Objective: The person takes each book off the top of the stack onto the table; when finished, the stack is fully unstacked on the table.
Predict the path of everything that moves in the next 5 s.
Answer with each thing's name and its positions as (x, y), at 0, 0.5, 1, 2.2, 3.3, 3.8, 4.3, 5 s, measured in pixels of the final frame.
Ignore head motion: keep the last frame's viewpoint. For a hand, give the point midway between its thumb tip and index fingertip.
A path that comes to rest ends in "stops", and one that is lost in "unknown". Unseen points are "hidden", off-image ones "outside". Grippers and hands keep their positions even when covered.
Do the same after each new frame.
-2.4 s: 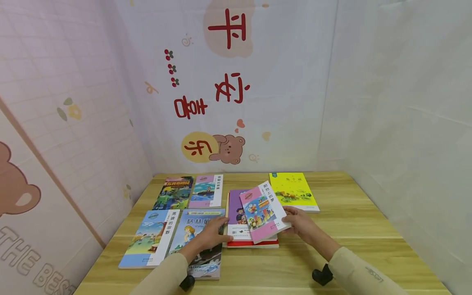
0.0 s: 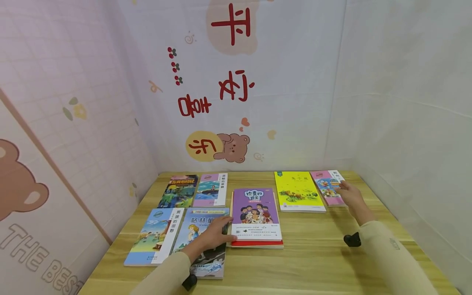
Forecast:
purple book with cartoon family: (255, 215) (255, 215) (255, 215) (258, 214) (262, 213) (265, 213) (272, 211) (304, 225)
right hand: (341, 185) (307, 196) (291, 213) (280, 226) (284, 222) (287, 224) (295, 222) (332, 239)

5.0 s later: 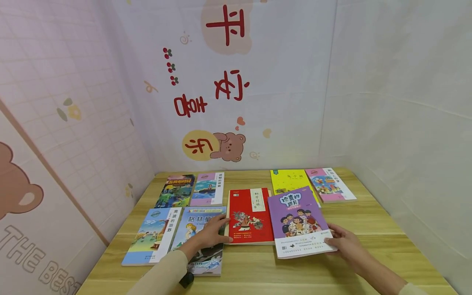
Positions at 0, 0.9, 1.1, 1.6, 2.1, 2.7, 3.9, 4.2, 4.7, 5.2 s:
purple book with cartoon family: (300, 221) (311, 237) stops
red book with white title label: (250, 216) (250, 216) (250, 216) (250, 216) (250, 216) (240, 213) (241, 209) (246, 210) (255, 207) (263, 207)
right hand: (327, 234) (338, 246) (333, 235) (297, 220) (280, 213) (277, 216) (270, 214) (272, 212) (282, 211) (292, 210)

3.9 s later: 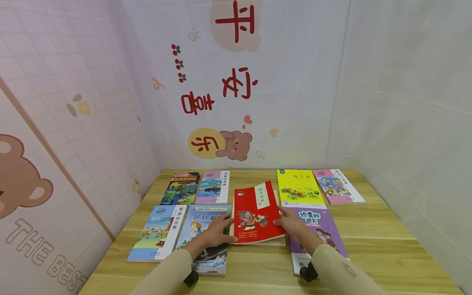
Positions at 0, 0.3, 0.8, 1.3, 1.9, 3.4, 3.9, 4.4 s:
red book with white title label: (257, 212) (261, 213) (270, 211) (279, 208) (301, 208) hidden hidden (371, 240)
right hand: (276, 215) (278, 213) (289, 212) (299, 211) (321, 212) unknown

